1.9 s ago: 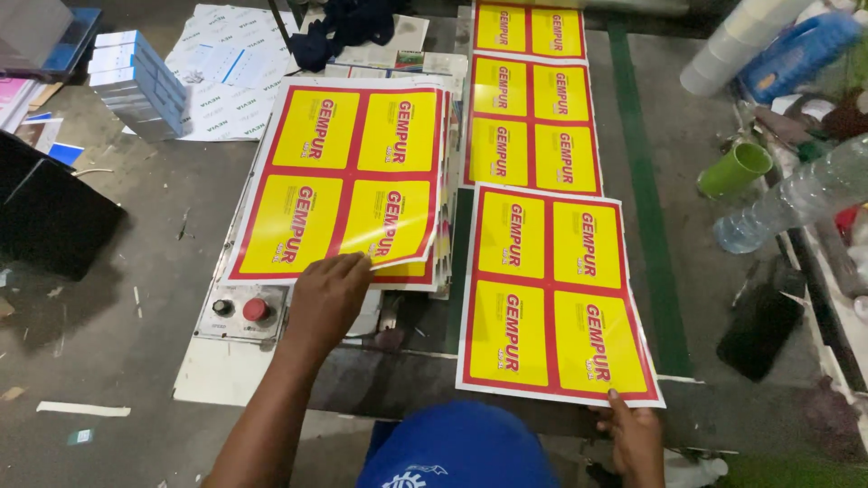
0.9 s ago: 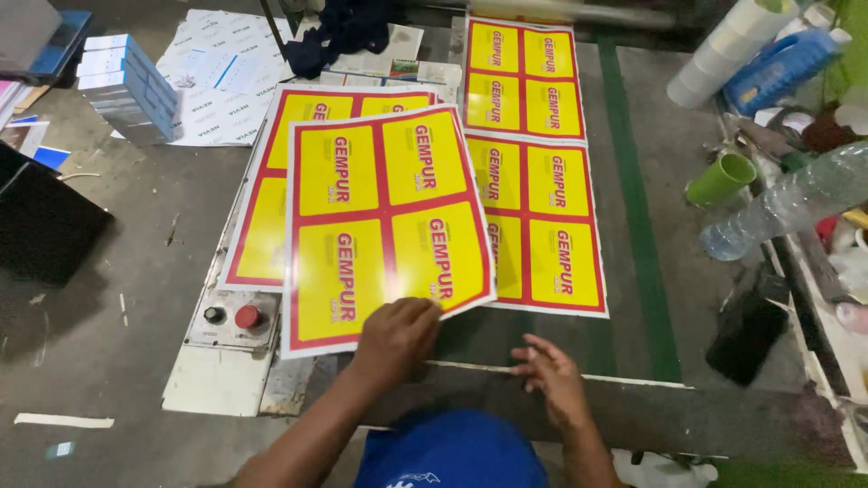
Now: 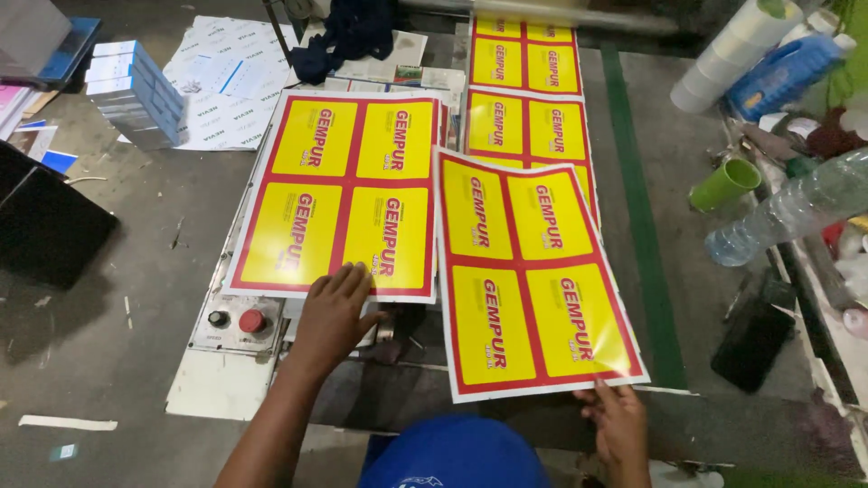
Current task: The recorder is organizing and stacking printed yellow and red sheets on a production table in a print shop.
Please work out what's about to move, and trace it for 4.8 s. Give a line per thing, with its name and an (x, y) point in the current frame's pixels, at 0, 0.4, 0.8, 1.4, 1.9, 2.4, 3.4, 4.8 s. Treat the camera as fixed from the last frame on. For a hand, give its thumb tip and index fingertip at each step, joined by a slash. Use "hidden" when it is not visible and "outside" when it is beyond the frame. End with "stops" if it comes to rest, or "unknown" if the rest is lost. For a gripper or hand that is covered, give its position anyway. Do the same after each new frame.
yellow and red printed sheet: (519, 266) (544, 292) (527, 273) (519, 43) stops
yellow and red printed sheet: (349, 182) (352, 185) (349, 182) (277, 185) (277, 185) (277, 185) (347, 193) (538, 278)
yellow and red printed sheet: hidden hidden hidden (369, 206) (422, 233) (524, 273) (523, 247) (506, 69)
left hand: (381, 313)/(368, 274) (364, 291)/(365, 275) (360, 276)/(358, 265) (409, 318)/(410, 301) (476, 362)/(471, 331) (377, 316)/(369, 281) (370, 285)/(366, 276) (380, 314)/(370, 282)
right hand: (599, 380)/(596, 371) (616, 405)/(614, 399) (590, 383)/(589, 375) (554, 358)/(553, 347) (514, 344)/(507, 338) (603, 384)/(599, 376) (578, 339)/(575, 337) (602, 388)/(600, 381)

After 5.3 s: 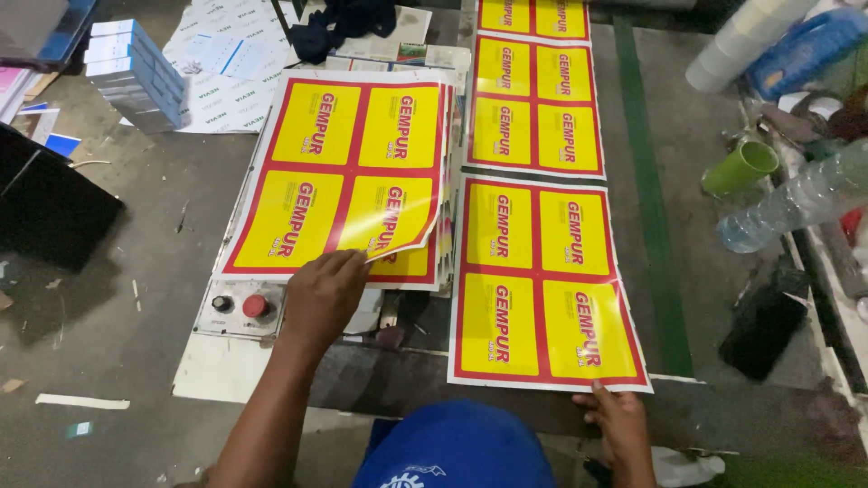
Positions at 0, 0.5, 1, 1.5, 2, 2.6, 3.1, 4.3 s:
yellow and red printed sheet: (537, 274) (521, 198) stops
yellow and red printed sheet: (350, 171) (348, 172) (404, 205) (484, 234) (545, 277) (527, 242) (503, 23) (503, 23)
yellow and red printed sheet: hidden hidden (284, 168) (284, 168) (347, 164) (346, 168) (377, 194) (549, 274)
yellow and red printed sheet: hidden hidden hidden hidden hidden hidden (268, 168) (346, 166)
left hand: (366, 268)/(364, 256) (361, 271)/(360, 259) (468, 330)/(467, 312) (407, 296)/(398, 271) (371, 283)/(370, 267) (373, 269)/(369, 259) (438, 318)/(439, 298) (363, 272)/(365, 255)
right hand: (597, 382)/(595, 375) (586, 330)/(582, 328) (503, 329)/(494, 316) (572, 348)/(568, 342) (617, 388)/(613, 384) (591, 334)/(589, 333) (541, 338)/(536, 325) (612, 387)/(611, 381)

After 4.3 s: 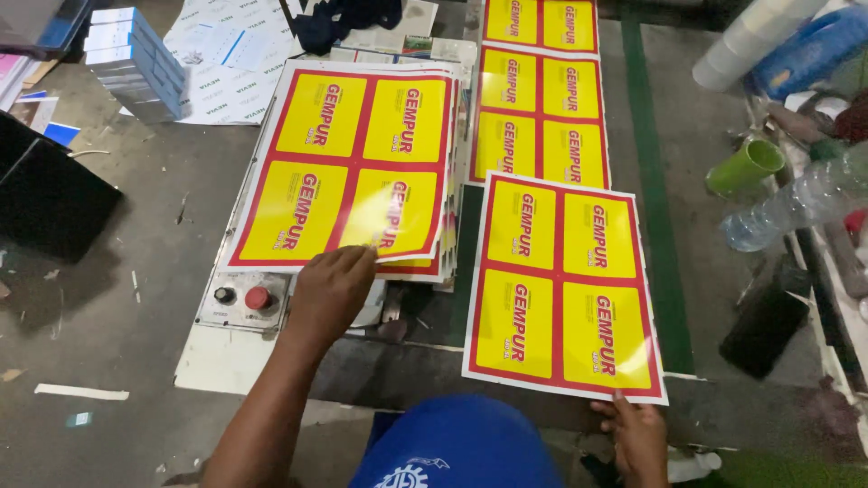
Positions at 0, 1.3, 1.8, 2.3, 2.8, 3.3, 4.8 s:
yellow and red printed sheet: (557, 277) (531, 118) stops
yellow and red printed sheet: (355, 163) (404, 225) (492, 246) (546, 287) (528, 263) (552, 28) (552, 28)
yellow and red printed sheet: hidden (289, 164) (289, 164) (353, 160) (354, 167) (365, 193) (548, 280)
yellow and red printed sheet: hidden hidden hidden hidden hidden (256, 182) (355, 161)
left hand: (370, 269)/(373, 253) (495, 355)/(485, 328) (399, 280)/(391, 260) (379, 277)/(378, 262) (381, 267)/(378, 257) (413, 303)/(414, 281) (374, 274)/(372, 262)
right hand: (616, 391)/(616, 384) (510, 334)/(500, 320) (582, 351)/(579, 344) (620, 388)/(619, 380) (598, 358)/(596, 353) (572, 346)/(570, 336) (609, 387)/(607, 381)

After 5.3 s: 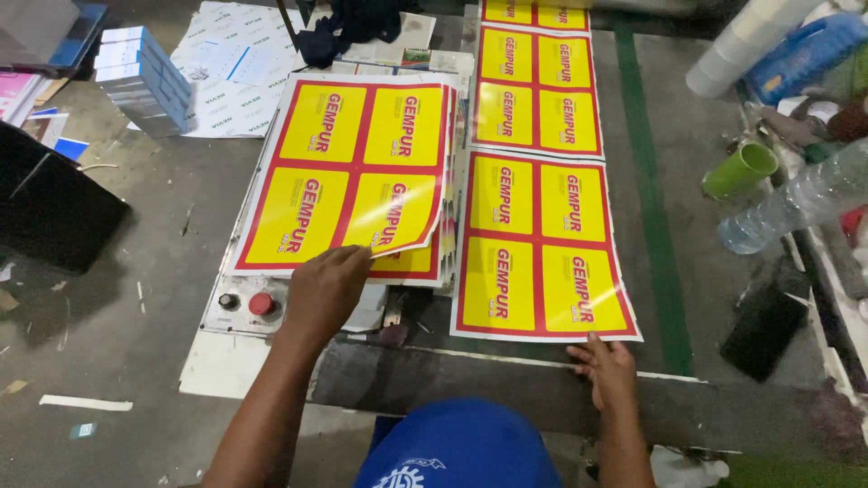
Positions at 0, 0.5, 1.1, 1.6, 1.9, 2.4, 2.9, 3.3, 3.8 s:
yellow and red printed sheet: (537, 240) (545, 121) stops
yellow and red printed sheet: (357, 167) (417, 205) (515, 242) (555, 277) (544, 273) (537, 234) (528, 189) (522, 159) outside
yellow and red printed sheet: hidden (296, 165) (296, 165) (359, 163) (363, 158) (369, 175) (370, 182) (369, 179) (426, 188)
left hand: (366, 265)/(368, 255) (470, 324)/(469, 310) (419, 292)/(414, 274) (378, 278)/(377, 264) (375, 256)/(372, 249) (386, 269)/(383, 258) (398, 278)/(395, 267) (405, 283)/(402, 271) (489, 321)/(490, 295)
right hand: (593, 338)/(592, 335) (523, 341)/(517, 325) (573, 352)/(568, 346) (615, 392)/(611, 385) (605, 388)/(601, 381) (597, 345)/(591, 344) (546, 282)/(564, 265) (542, 252)/(558, 237) (503, 300)/(494, 298)

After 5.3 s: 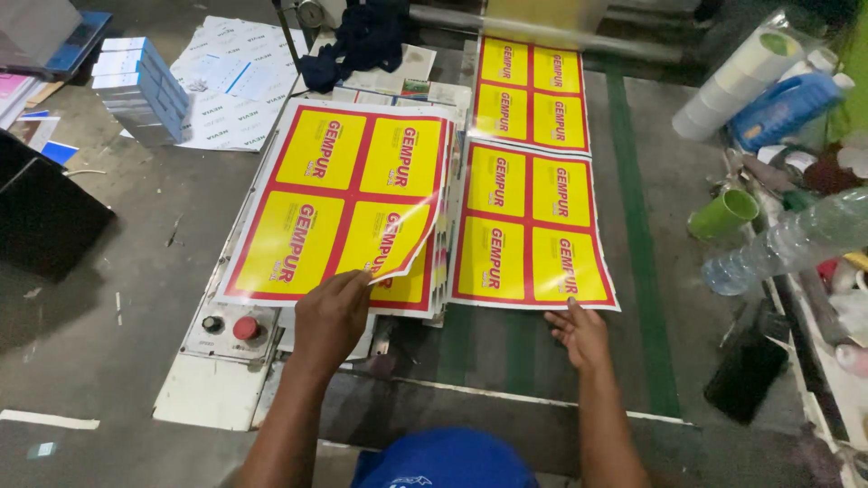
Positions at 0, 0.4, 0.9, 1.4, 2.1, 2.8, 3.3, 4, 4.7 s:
yellow and red printed sheet: (528, 222) (513, 55) (513, 55) (513, 55) hidden hidden hidden hidden hidden
yellow and red printed sheet: (351, 194) (315, 216) (333, 263) (523, 294) (553, 99) stops
yellow and red printed sheet: hidden (234, 206) (234, 206) (234, 206) (351, 194) (434, 231) (521, 275) (533, 266) (535, 81)
yellow and red printed sheet: hidden hidden hidden hidden hidden (293, 185) (293, 185) (352, 187) (407, 233)
left hand: (370, 289)/(368, 277) (438, 328)/(438, 312) (449, 331)/(443, 308) (390, 314)/(387, 298) (360, 272)/(354, 265) (485, 358)/(483, 333) (391, 320)/(385, 281) (376, 291)/(372, 280) (471, 353)/(467, 339)
right hand: (572, 302)/(565, 300) (506, 338)/(499, 327) (549, 341)/(545, 334) (605, 391)/(605, 386) (574, 334)/(567, 333) (505, 337)/(493, 334) (599, 381)/(598, 373) (588, 363)/(589, 356) (500, 354)/(492, 340)

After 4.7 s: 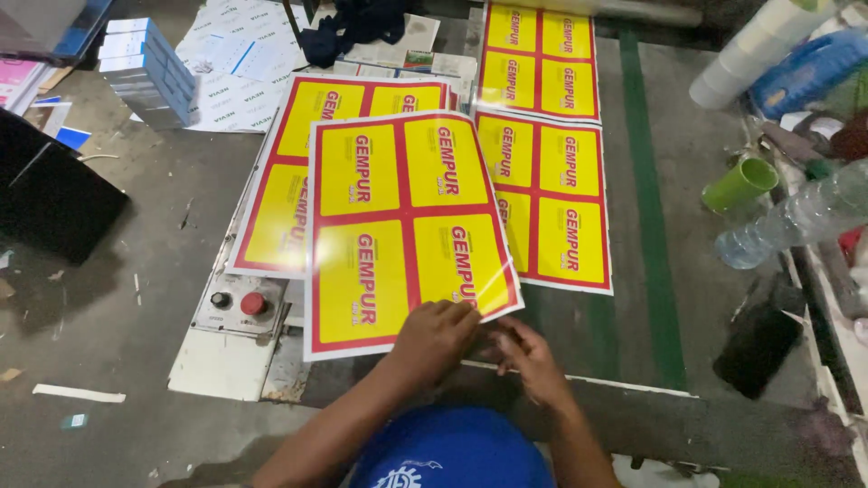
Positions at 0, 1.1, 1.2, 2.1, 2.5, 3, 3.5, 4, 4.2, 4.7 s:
yellow and red printed sheet: (406, 213) (547, 282) (540, 279) (535, 115) stops
yellow and red printed sheet: (285, 174) (352, 171) (350, 170) (389, 203) (423, 226) (529, 268) (543, 283) (532, 244) (533, 209) (533, 209)
yellow and red printed sheet: hidden hidden hidden (281, 173) (281, 173) (281, 173) (356, 171) (351, 175) (346, 175) (410, 213)
left hand: (476, 335)/(472, 321) (377, 285)/(375, 269) (374, 276)/(374, 264) (445, 317)/(445, 299) (483, 351)/(477, 327) (387, 299)/(377, 265) (369, 274)/(369, 263) (360, 281)/(366, 270) (342, 270)/(343, 260) (466, 341)/(466, 320)
right hand: (507, 336)/(499, 322) (613, 391)/(611, 385) (606, 387)/(604, 381) (535, 343)/(531, 329) (517, 333)/(513, 328) (610, 373)/(609, 369) (603, 389)/(601, 385) (583, 331)/(580, 327) (581, 341)/(577, 335) (500, 339)/(492, 326)

